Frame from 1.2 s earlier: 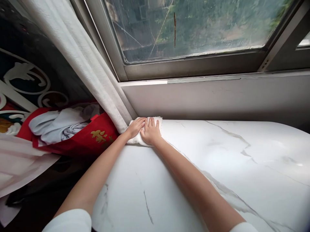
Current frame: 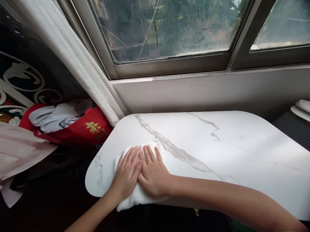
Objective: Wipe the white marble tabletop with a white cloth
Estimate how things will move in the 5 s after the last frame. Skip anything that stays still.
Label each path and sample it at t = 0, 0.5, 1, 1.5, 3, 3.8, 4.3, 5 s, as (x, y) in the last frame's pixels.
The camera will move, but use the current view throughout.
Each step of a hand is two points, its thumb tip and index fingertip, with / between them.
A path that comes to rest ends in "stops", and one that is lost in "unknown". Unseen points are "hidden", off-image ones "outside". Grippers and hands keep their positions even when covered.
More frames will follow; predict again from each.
white wiping cloth: (139, 175) (155, 126) (165, 122) (179, 162) (196, 124) (257, 181) (233, 134) (241, 122)
left hand: (140, 161)/(142, 147) (156, 118)/(157, 115) (164, 114)/(165, 112) (185, 152)/(180, 139) (196, 117)/(194, 113) (261, 174)/(249, 153) (234, 126)/(228, 118) (244, 117)/(237, 110)
right hand: (137, 170)/(138, 150) (157, 121)/(157, 114) (166, 118)/(166, 112) (181, 158)/(178, 141) (198, 120)/(196, 113) (260, 177)/(255, 155) (236, 127)/(228, 119) (245, 117)/(237, 111)

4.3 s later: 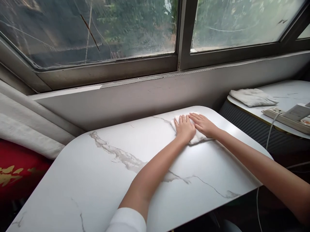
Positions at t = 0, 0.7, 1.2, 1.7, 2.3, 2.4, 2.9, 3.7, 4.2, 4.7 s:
white wiping cloth: (193, 130) (198, 116) (233, 144) (241, 166) (191, 124) (186, 119) (184, 119) (195, 190) (171, 143) (159, 123)
left hand: (191, 123)/(187, 116) (198, 112)/(193, 107) (236, 138)/(226, 126) (249, 160)/(234, 142) (192, 118)/(188, 111) (186, 115)/(184, 109) (184, 115)/(181, 109) (195, 187)/(192, 158) (169, 135)/(167, 126) (158, 116)/(157, 111)
right hand: (194, 123)/(187, 117) (200, 112)/(194, 107) (236, 140)/(228, 126) (247, 161)/(237, 144) (194, 117)/(189, 112) (189, 114)/(184, 109) (186, 115)/(182, 109) (198, 181)/(192, 160) (173, 138)/(169, 128) (161, 117)/(159, 112)

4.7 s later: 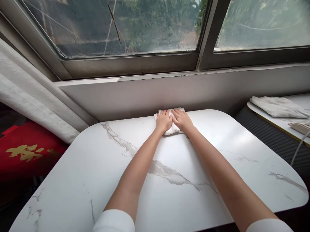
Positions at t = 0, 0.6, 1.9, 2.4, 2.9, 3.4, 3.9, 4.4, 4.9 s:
white wiping cloth: (170, 122) (173, 140) (147, 130) (144, 127) (132, 180) (111, 211) (119, 138) (117, 131) (65, 211)
left hand: (170, 115)/(169, 110) (173, 133)/(171, 124) (142, 120)/(145, 117) (140, 119)/(142, 116) (130, 167)/(135, 151) (110, 191)/(118, 170) (115, 127)/(120, 124) (111, 122)/(117, 120) (57, 193)/(77, 172)
right hand: (174, 117)/(171, 111) (177, 135)/(174, 126) (145, 127)/(145, 118) (143, 124)/(142, 117) (130, 180)/(129, 157) (105, 222)/(102, 185) (115, 135)/(118, 126) (112, 129)/(116, 120) (42, 225)/(62, 185)

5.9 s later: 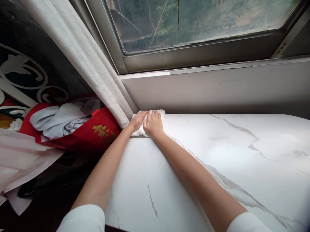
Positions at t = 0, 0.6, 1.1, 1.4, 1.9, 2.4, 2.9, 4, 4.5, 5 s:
white wiping cloth: (148, 124) (140, 148) (146, 197) (158, 146) (172, 123) (186, 168) (225, 215) (213, 130) (269, 210) (260, 167)
left hand: (145, 113)/(150, 113) (138, 138)/(143, 131) (146, 178)/(148, 159) (156, 135)/(157, 129) (172, 113)/(173, 112) (191, 155)/(186, 141) (235, 202)/(222, 170) (221, 120)/(213, 116) (303, 214)/(267, 171) (287, 162)/(261, 143)
right hand: (146, 120)/(149, 113) (138, 147)/(142, 133) (145, 194)/(145, 167) (158, 141)/(157, 130) (174, 118)/(173, 112) (189, 163)/(185, 145) (226, 203)/(214, 172) (219, 124)/(216, 116) (274, 201)/(265, 171) (264, 159)/(257, 142)

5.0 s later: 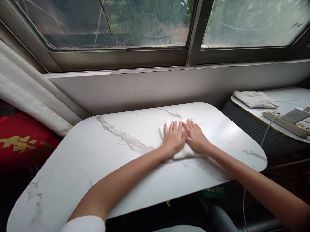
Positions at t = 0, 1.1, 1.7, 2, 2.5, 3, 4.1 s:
white wiping cloth: (181, 139) (200, 142) (233, 158) (216, 132) (200, 111) (210, 121) (197, 137)
left hand: (188, 130)/(181, 123) (210, 134)/(197, 124) (252, 153)/(231, 136) (227, 122)/(214, 116) (207, 102)/(199, 101) (221, 113)/(210, 109) (206, 130)/(197, 121)
right hand: (183, 132)/(181, 123) (201, 136)/(196, 125) (233, 151)/(227, 137) (216, 126)/(213, 117) (201, 107)/(197, 101) (213, 118)/(209, 110) (199, 132)/(196, 121)

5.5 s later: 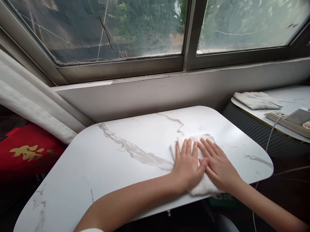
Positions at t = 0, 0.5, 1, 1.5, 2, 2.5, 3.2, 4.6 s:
white wiping cloth: (197, 163) (180, 167) (155, 123) (154, 125) (146, 184) (130, 158) (125, 125) (68, 189)
left hand: (206, 157)/(197, 142) (178, 156)/(178, 143) (153, 116)/(154, 112) (150, 119)/(153, 114) (142, 170)/(146, 153) (127, 149)/(129, 138) (121, 118)/(126, 114) (65, 175)/(77, 160)
right hand: (200, 159)/(196, 141) (181, 162)/(177, 145) (155, 120)/(155, 114) (154, 123)/(154, 116) (145, 185)/(140, 163) (127, 157)/(126, 142) (122, 122)/(124, 115) (53, 192)/(67, 167)

